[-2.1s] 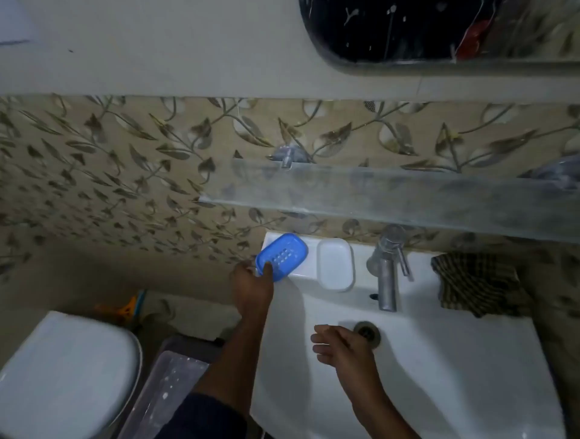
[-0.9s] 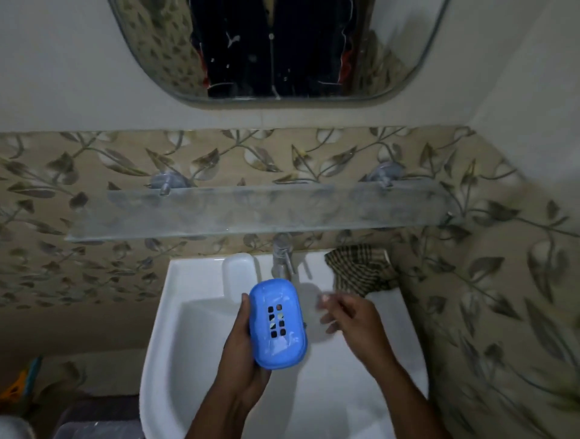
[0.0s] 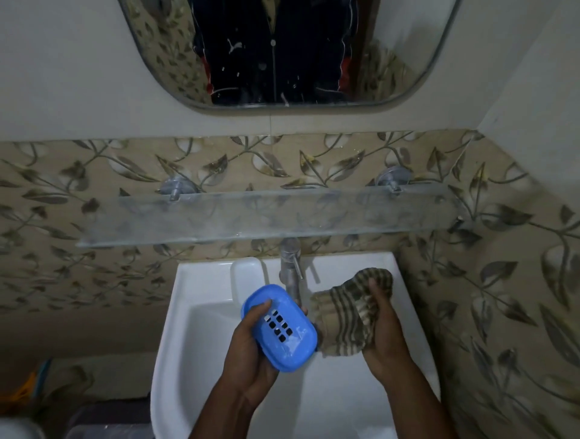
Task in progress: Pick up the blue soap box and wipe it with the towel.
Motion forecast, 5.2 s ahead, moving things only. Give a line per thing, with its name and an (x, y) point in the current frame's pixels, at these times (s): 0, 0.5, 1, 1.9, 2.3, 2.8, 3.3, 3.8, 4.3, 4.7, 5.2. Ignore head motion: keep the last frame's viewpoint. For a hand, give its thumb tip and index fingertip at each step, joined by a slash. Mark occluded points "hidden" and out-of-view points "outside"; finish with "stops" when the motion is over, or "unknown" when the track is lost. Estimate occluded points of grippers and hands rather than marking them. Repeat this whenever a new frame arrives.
blue slotted soap box: (279, 328) (249, 320) (242, 315) (264, 324) (252, 288) (242, 291) (247, 291) (255, 294) (244, 276) (253, 286) (250, 266)
checked beige towel: (349, 313) (245, 373) (244, 333) (255, 307) (264, 334) (272, 337) (272, 330) (262, 270) (263, 332) (269, 278) (258, 307)
left hand: (271, 301)/(293, 300) (222, 282)/(267, 284) (219, 271)/(267, 273) (240, 263)/(292, 278) (223, 250)/(264, 245) (210, 251)/(254, 235) (215, 248)/(259, 235) (225, 245)/(268, 233) (213, 243)/(256, 230) (229, 242)/(271, 231) (219, 231)/(264, 221)
right hand: (363, 285)/(345, 288) (269, 360)/(233, 335) (243, 334)/(224, 312) (258, 288)/(253, 279) (264, 308)/(260, 291) (272, 314)/(270, 317) (271, 302)/(281, 316) (267, 264)/(266, 255) (264, 296)/(270, 310) (273, 253)/(273, 249) (256, 298)/(245, 273)

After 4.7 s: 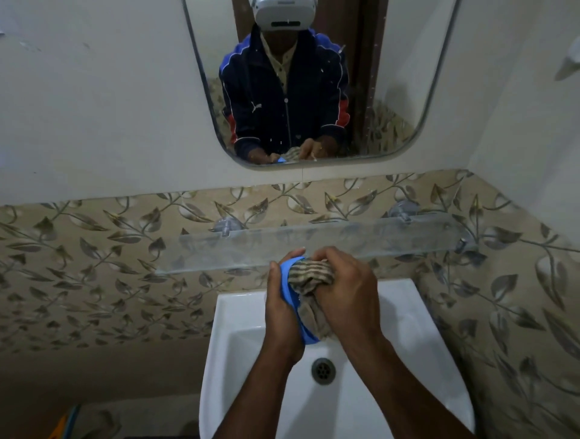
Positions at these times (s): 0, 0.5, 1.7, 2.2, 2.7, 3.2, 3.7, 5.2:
blue slotted soap box: (296, 299) (294, 282) (291, 303) (298, 310) (275, 277) (276, 281) (289, 298) (264, 283)
checked beige towel: (311, 290) (304, 311) (309, 293) (314, 279) (306, 297) (312, 298) (326, 279) (291, 305)
left hand: (278, 262)/(308, 255) (271, 254)/(303, 246) (286, 271)/(289, 264) (301, 273)/(297, 264) (275, 246)/(270, 242) (266, 257)/(258, 257) (296, 277)/(292, 295) (245, 246)/(253, 253)
right hand: (313, 270)/(313, 266) (302, 305)/(293, 284) (321, 293)/(304, 258) (308, 269)/(304, 242) (306, 285)/(298, 257) (310, 284)/(295, 264) (322, 276)/(305, 261) (283, 288)/(269, 281)

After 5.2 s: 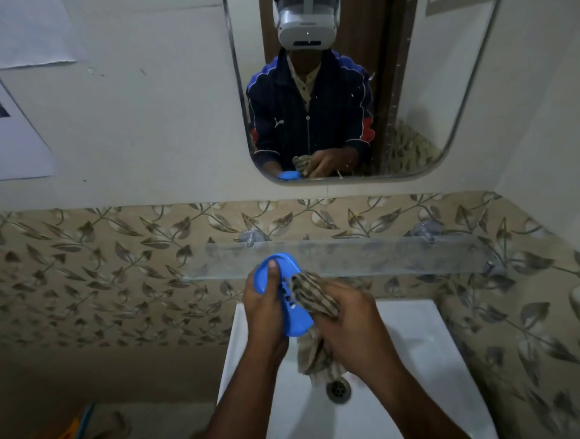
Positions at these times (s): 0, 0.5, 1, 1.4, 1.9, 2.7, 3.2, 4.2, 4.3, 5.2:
blue slotted soap box: (287, 295) (293, 312) (310, 323) (301, 325) (297, 313) (309, 309) (304, 271) (300, 282) (305, 283) (309, 298)
checked beige towel: (315, 319) (335, 328) (323, 316) (306, 327) (312, 321) (316, 292) (311, 339) (341, 370) (340, 333) (328, 310)
left hand: (271, 258)/(277, 265) (266, 279)/(305, 278) (290, 288)/(329, 287) (278, 285)/(319, 285) (268, 278)/(308, 269) (291, 265)/(329, 264) (265, 243)/(317, 244) (261, 247)/(315, 254) (265, 245)/(317, 252) (303, 268)/(342, 273)
right hand: (308, 301)/(294, 294) (342, 302)/(325, 273) (317, 295)/(310, 282) (442, 325)/(443, 300) (317, 309)/(307, 294) (318, 281)/(307, 262) (316, 321)/(298, 299) (334, 345)/(313, 322) (353, 323)/(334, 309) (323, 274)/(311, 254)

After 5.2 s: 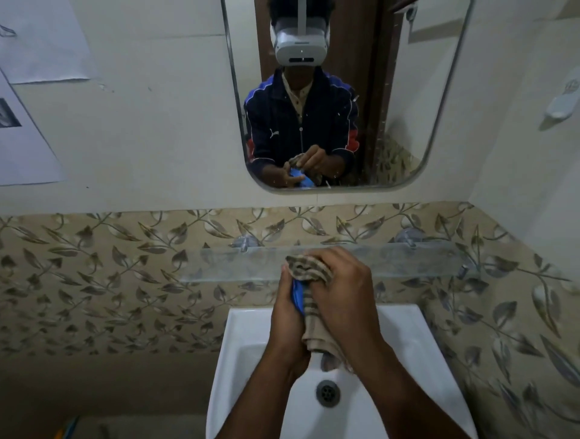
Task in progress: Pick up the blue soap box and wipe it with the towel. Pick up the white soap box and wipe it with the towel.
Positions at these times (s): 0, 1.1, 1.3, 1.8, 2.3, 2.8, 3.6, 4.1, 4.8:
blue slotted soap box: (299, 295) (301, 314) (292, 306) (311, 324) (283, 320) (258, 354) (252, 326) stops
checked beige towel: (315, 306) (309, 289) (307, 320) (313, 286) (310, 329) (280, 418) (260, 384) (288, 396) (291, 380)
left hand: (294, 268)/(329, 273) (267, 269)/(306, 275) (268, 264)/(291, 261) (284, 271)/(313, 278) (245, 283)/(278, 273) (226, 336)/(261, 334) (249, 355)/(257, 352) (259, 355)/(271, 364) (278, 345)/(285, 350)
right hand: (311, 274)/(300, 255) (311, 293)/(298, 275) (315, 315)/(301, 305) (312, 284)/(307, 281) (299, 317)/(300, 325) (266, 376)/(265, 385) (249, 341)/(253, 356) (291, 349)/(288, 365) (297, 343)/(305, 337)

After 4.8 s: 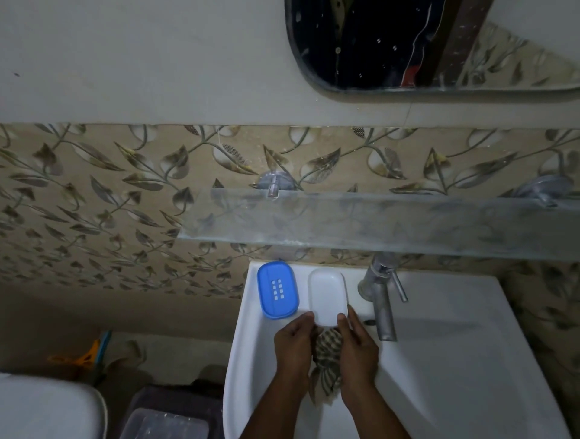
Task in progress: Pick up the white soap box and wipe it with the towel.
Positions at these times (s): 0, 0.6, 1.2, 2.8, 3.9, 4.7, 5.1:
white soap box: (327, 297) (341, 349) (344, 355) (338, 324) (321, 314) (321, 330) (327, 330)
checked beige towel: (326, 359) (331, 423) (339, 429) (366, 372) (329, 360) (351, 405) (355, 398)
left hand: (312, 316)/(319, 322) (344, 346)/(334, 332) (355, 348)/(341, 334) (336, 290)/(377, 299) (304, 282)/(327, 285) (321, 288)/(340, 291) (323, 290)/(331, 282)
right hand: (337, 317)/(345, 307) (349, 379)/(314, 380) (352, 377)/(323, 386) (357, 306)/(343, 298) (343, 371)/(321, 364) (330, 303)/(318, 288) (332, 301)/(328, 308)

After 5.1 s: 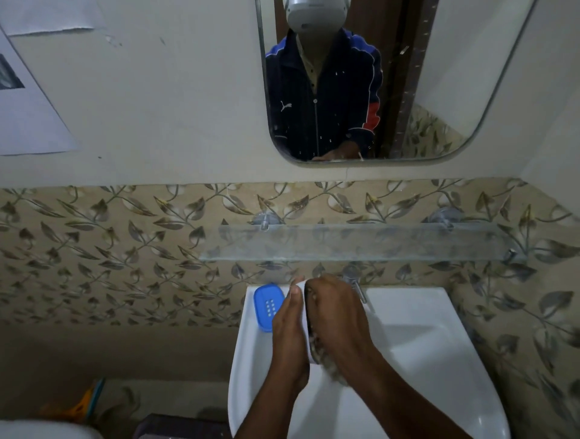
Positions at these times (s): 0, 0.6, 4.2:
checked beige towel: (321, 351) (320, 370) hidden
right hand: (302, 288)/(302, 298) (313, 320)/(313, 327) unknown

